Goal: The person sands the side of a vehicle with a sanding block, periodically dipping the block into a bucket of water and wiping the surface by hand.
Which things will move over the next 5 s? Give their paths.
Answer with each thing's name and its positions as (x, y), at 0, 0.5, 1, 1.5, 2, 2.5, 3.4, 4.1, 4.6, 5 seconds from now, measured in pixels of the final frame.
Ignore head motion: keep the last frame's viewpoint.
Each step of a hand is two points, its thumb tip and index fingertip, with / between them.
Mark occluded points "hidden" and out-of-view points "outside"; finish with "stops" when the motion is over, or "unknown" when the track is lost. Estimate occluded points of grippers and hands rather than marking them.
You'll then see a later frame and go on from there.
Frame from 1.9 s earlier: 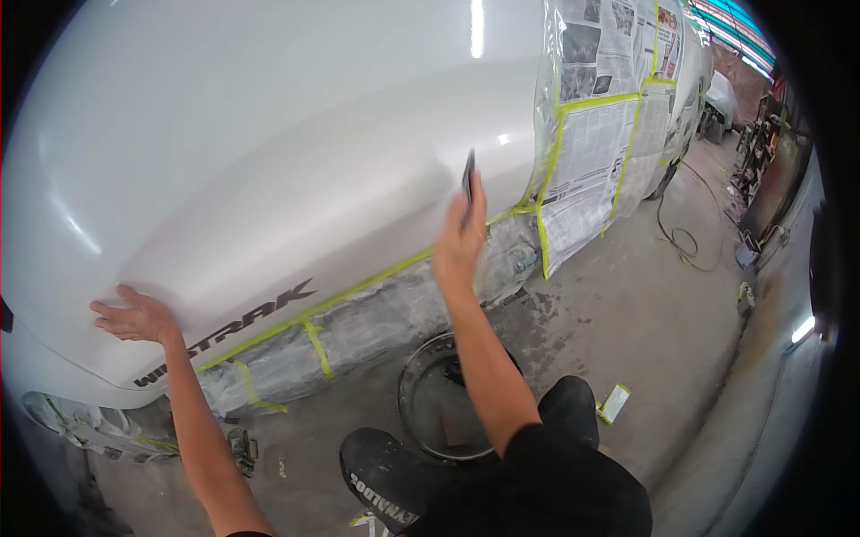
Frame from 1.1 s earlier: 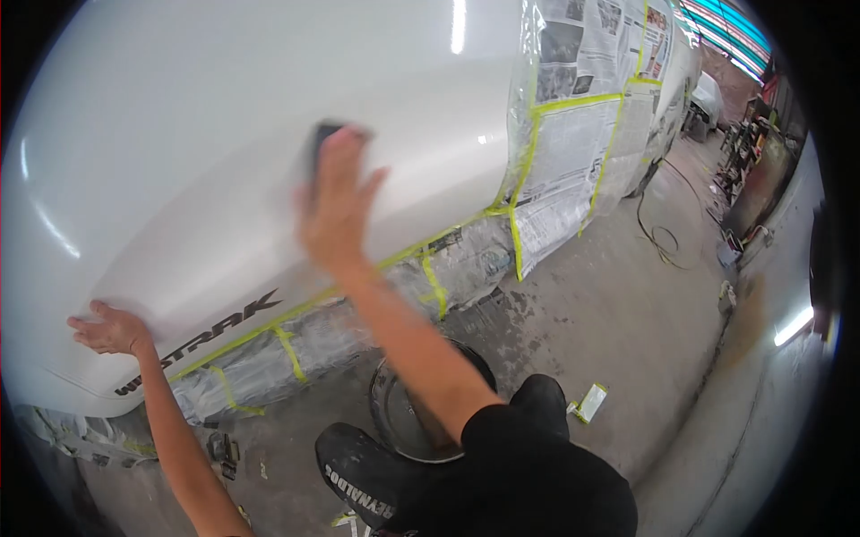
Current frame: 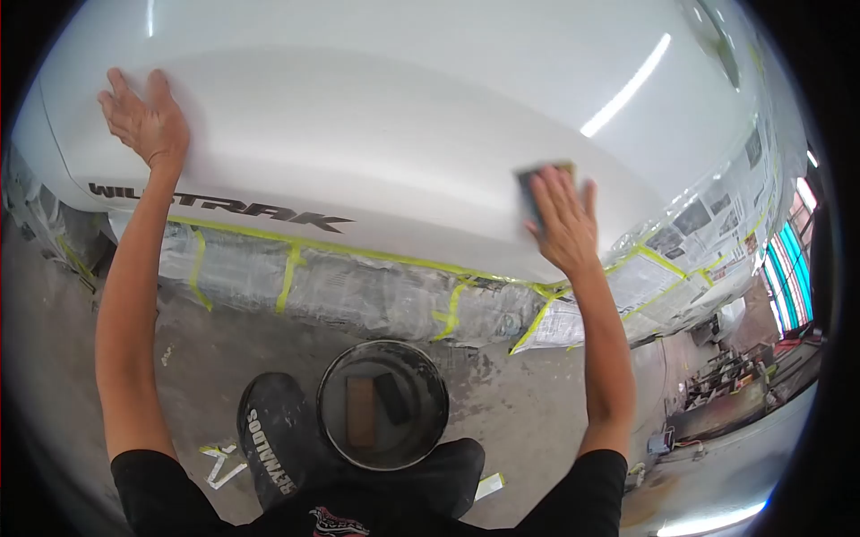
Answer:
dark sanding block with yellow-backed sandpaper: (542, 193) (526, 198) (522, 205) (542, 197) (555, 205) (596, 213) (577, 199) (551, 161) (509, 150) (559, 198)
right hand: (510, 212)/(515, 163) (499, 224)/(502, 171) (490, 228)/(494, 174) (509, 219)/(516, 169) (524, 225)/(535, 174) (556, 218)/(583, 185) (551, 203)/(584, 195) (504, 168)/(556, 153) (472, 180)/(504, 128) (526, 209)/(540, 162)

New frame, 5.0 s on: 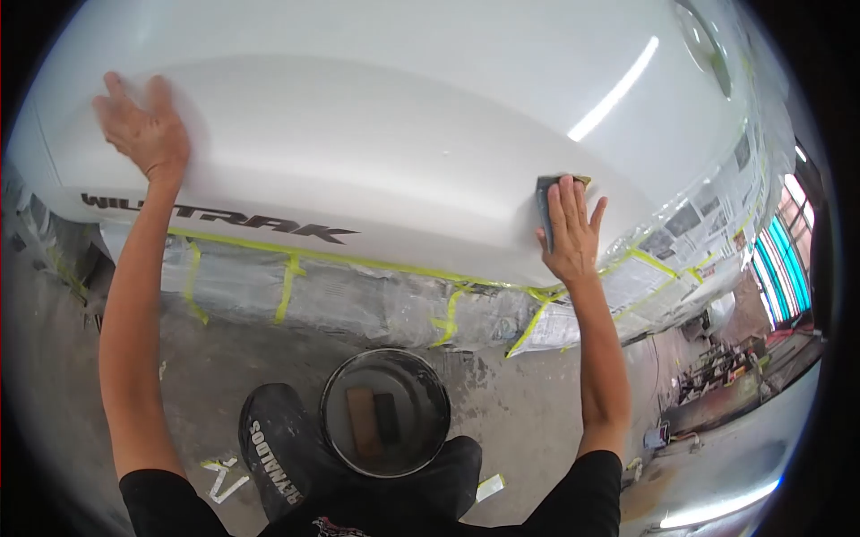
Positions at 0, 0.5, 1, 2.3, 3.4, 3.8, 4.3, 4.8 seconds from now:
dark sanding block with yellow-backed sandpaper: (558, 207) (524, 187) (605, 210) (569, 196) (565, 227) (523, 216) (549, 216) (444, 375)
left hand: (162, 76)/(110, 76) (162, 77)/(109, 77) (162, 78)/(110, 77) (164, 76)/(116, 72) (161, 77)/(115, 75) (165, 76)/(113, 74) (164, 75)/(113, 73) (404, 425)/(398, 417)
right hand: (525, 218)/(540, 172) (497, 205)/(514, 159) (575, 194)/(616, 194) (547, 208)/(579, 186) (529, 246)/(556, 210) (515, 241)/(520, 200) (531, 232)/(550, 201) (431, 381)/(445, 365)

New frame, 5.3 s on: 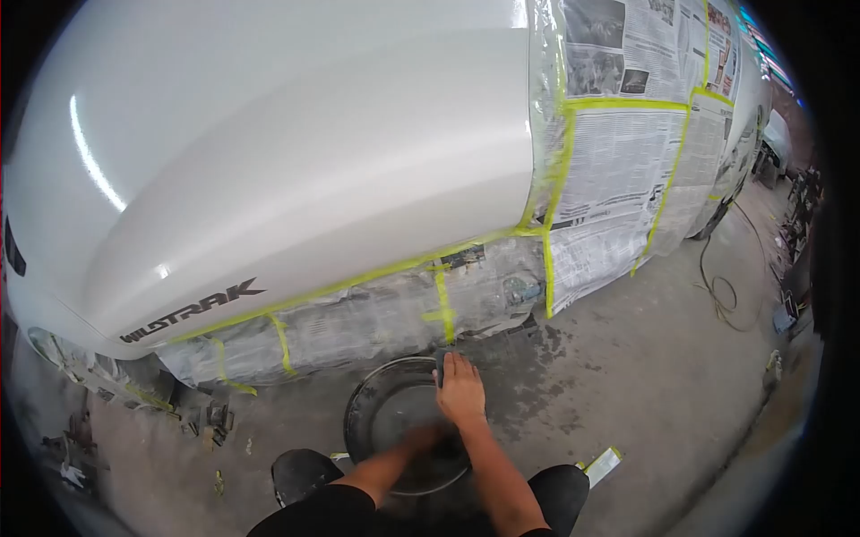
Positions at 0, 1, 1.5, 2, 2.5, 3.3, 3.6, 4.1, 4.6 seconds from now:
dark sanding block with yellow-backed sandpaper: (445, 371) (443, 370) (441, 374) (443, 372) (439, 381) (400, 408) (387, 416) hidden hidden
left hand: (443, 434)/(440, 432) (438, 165)/(465, 92) (195, 261)/(167, 218) (434, 433)/(440, 424) (473, 416)/(474, 412) unknown

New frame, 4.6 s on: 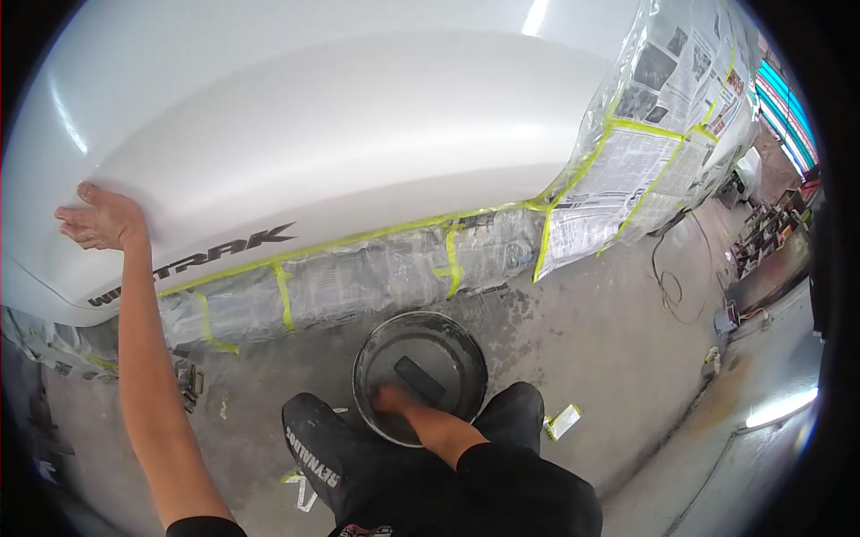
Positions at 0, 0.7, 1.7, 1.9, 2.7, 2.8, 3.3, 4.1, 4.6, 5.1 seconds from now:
dark sanding block with yellow-backed sandpaper: hidden hidden (437, 96) (206, 139) (521, 84) (509, 69) (471, 56) (338, 53) (364, 48) (410, 43)
right hand: (372, 398)/(378, 391) (392, 358)/(392, 365) (421, 135)/(397, 94) (247, 169)/(200, 144) (491, 107)/(511, 73) (469, 99)/(492, 64) (457, 102)/(436, 57) (358, 109)/(325, 65) (362, 103)/(344, 57) (383, 94)/(377, 50)

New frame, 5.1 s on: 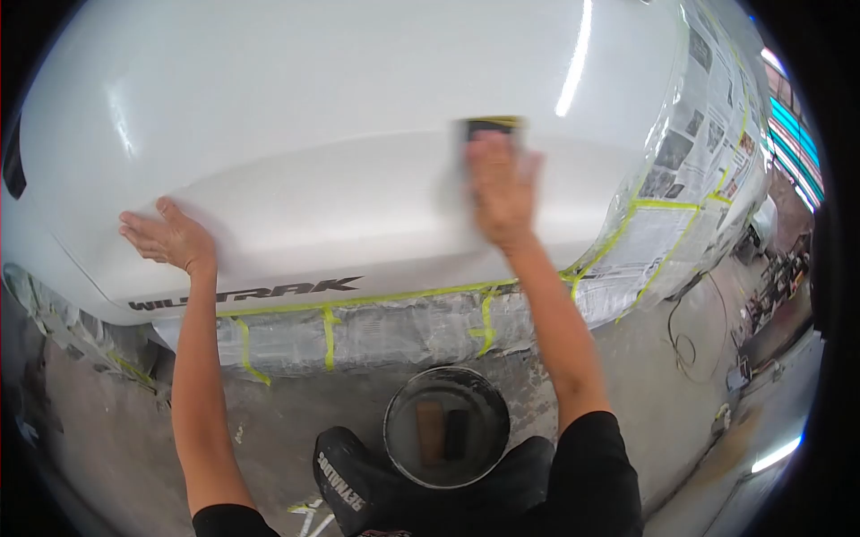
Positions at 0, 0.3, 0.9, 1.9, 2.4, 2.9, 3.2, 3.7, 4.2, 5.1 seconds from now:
dark sanding block with yellow-backed sandpaper: (490, 145) (327, 157) (410, 149) (556, 152) (584, 151) (522, 167) (443, 176) (449, 181) (469, 180) (397, 163)
right hand: (459, 180)/(461, 144) (338, 199)/(333, 157) (415, 196)/(404, 160) (500, 172)/(522, 142) (543, 162)/(570, 141) (486, 197)/(497, 161) (447, 215)/(434, 178) (451, 222)/(433, 189) (456, 219)/(443, 183) (408, 208)/(388, 169)

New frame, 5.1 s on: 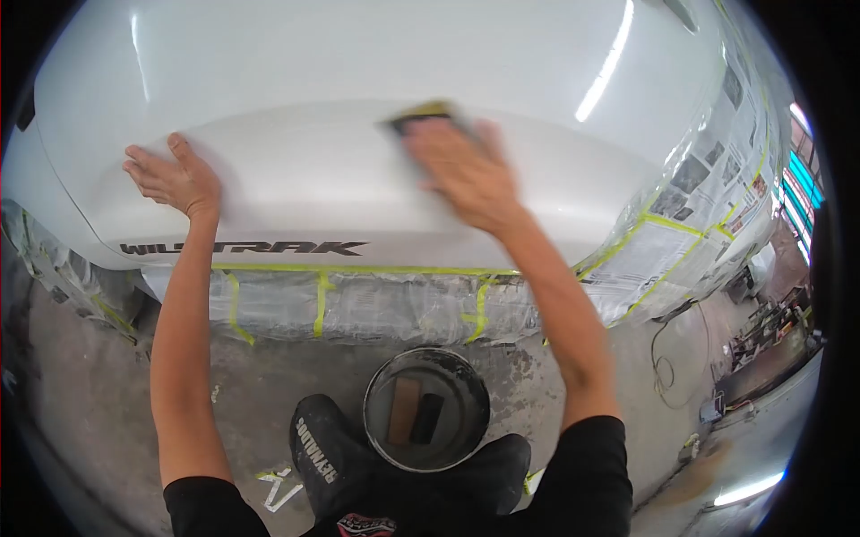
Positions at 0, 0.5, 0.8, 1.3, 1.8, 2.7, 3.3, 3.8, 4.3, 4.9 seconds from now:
dark sanding block with yellow-backed sandpaper: (427, 132) (456, 124) (313, 125) (314, 123) (362, 111) (454, 173) (589, 198) (359, 170) (360, 160) (569, 175)
right hand: (430, 179)/(419, 136) (436, 168)/(426, 125) (324, 175)/(313, 128) (335, 168)/(321, 123) (375, 160)/(371, 116) (449, 197)/(473, 169) (562, 206)/(584, 191) (382, 210)/(361, 175) (383, 195)/(355, 166) (538, 192)/(541, 159)

